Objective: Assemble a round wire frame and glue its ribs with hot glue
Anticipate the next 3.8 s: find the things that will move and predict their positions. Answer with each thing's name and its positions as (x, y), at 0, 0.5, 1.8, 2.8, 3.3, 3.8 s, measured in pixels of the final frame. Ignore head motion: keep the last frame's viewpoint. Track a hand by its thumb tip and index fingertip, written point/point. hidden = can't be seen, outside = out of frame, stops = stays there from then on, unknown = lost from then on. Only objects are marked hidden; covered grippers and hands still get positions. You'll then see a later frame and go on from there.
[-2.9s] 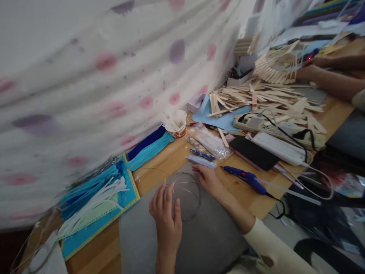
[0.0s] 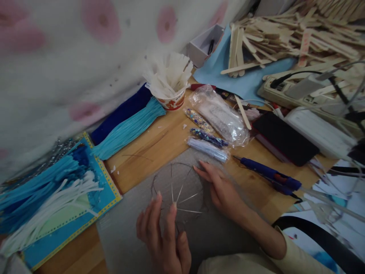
round wire dome frame: (177, 195) (177, 194) (177, 194) (181, 201) (185, 208) (186, 224)
left hand: (180, 230)/(173, 205) (179, 230)/(173, 204) (179, 228)/(173, 203) (176, 230)/(170, 204) (174, 247)/(170, 213) (180, 232)/(175, 213)
right hand: (213, 182)/(201, 160) (215, 184)/(196, 164) (209, 178)/(198, 156) (208, 177)/(198, 159) (207, 177)/(198, 161) (269, 195)/(284, 189)

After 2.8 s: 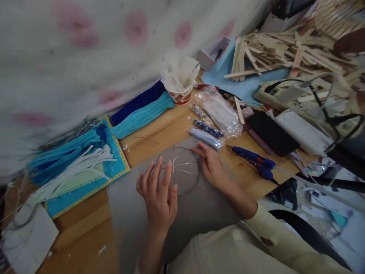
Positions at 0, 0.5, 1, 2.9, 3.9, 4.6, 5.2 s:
round wire dome frame: (179, 170) (182, 175) (182, 180) hidden (170, 164) (167, 185) (164, 187)
blue hot glue gun: (255, 161) (255, 161) (255, 161) (217, 148) (215, 152) (235, 233) (178, 216)
left hand: (174, 184)/(171, 164) (171, 192)/(171, 170) (176, 185)/(174, 171) unknown
right hand: (203, 159)/(196, 142) (203, 159)/(197, 144) (251, 174)/(264, 172) (207, 151)/(217, 152) (205, 155)/(213, 154) (219, 239)/(226, 232) (168, 218)/(181, 222)

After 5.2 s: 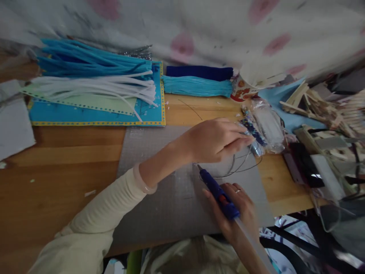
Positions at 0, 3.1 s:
blue hot glue gun: (218, 194) (226, 187)
right hand: (204, 192)/(216, 202) (205, 186)/(210, 195)

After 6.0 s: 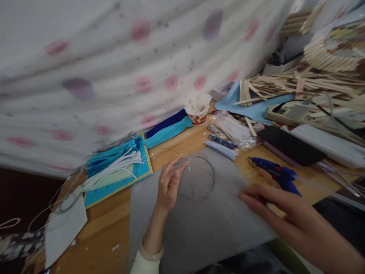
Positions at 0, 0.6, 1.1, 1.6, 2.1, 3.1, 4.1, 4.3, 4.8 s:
round wire dome frame: (196, 177) (189, 175) (185, 177) (186, 176) (189, 176) (188, 176) (187, 176) (190, 177) (191, 177)
left hand: (178, 172)/(188, 163) (172, 178)/(181, 164) (168, 189)/(169, 187) (179, 190)/(179, 189) (176, 187)/(179, 188) (178, 189)/(179, 188) (166, 186)/(171, 181) (172, 182)/(171, 181) (171, 179)/(172, 180)

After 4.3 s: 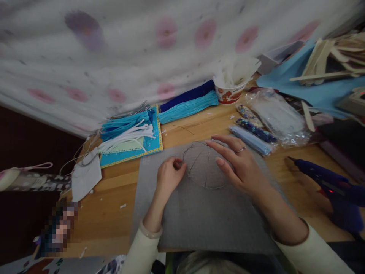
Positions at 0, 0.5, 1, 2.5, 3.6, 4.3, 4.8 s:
left hand: (182, 164)/(181, 163) (181, 161)/(182, 162) (187, 163)/(183, 163) (183, 168)/(180, 159) (172, 169)/(179, 162) stops

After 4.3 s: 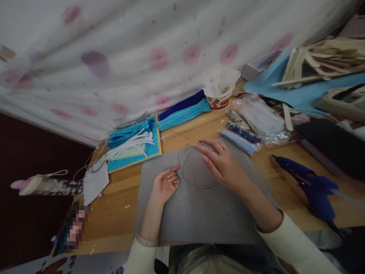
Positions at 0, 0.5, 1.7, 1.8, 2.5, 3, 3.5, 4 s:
left hand: (171, 171)/(175, 166) (170, 171)/(175, 165) (185, 168)/(191, 160) (185, 168)/(191, 161) (181, 171)/(182, 163) (186, 175)/(190, 160) (186, 175)/(190, 161) (159, 176)/(157, 160)
right hand: (203, 157)/(192, 145) (203, 158)/(191, 145) (217, 154)/(204, 141) (221, 153)/(206, 140) (232, 147)/(211, 139) (226, 147)/(206, 143) (227, 146)/(208, 140) (242, 142)/(223, 134)

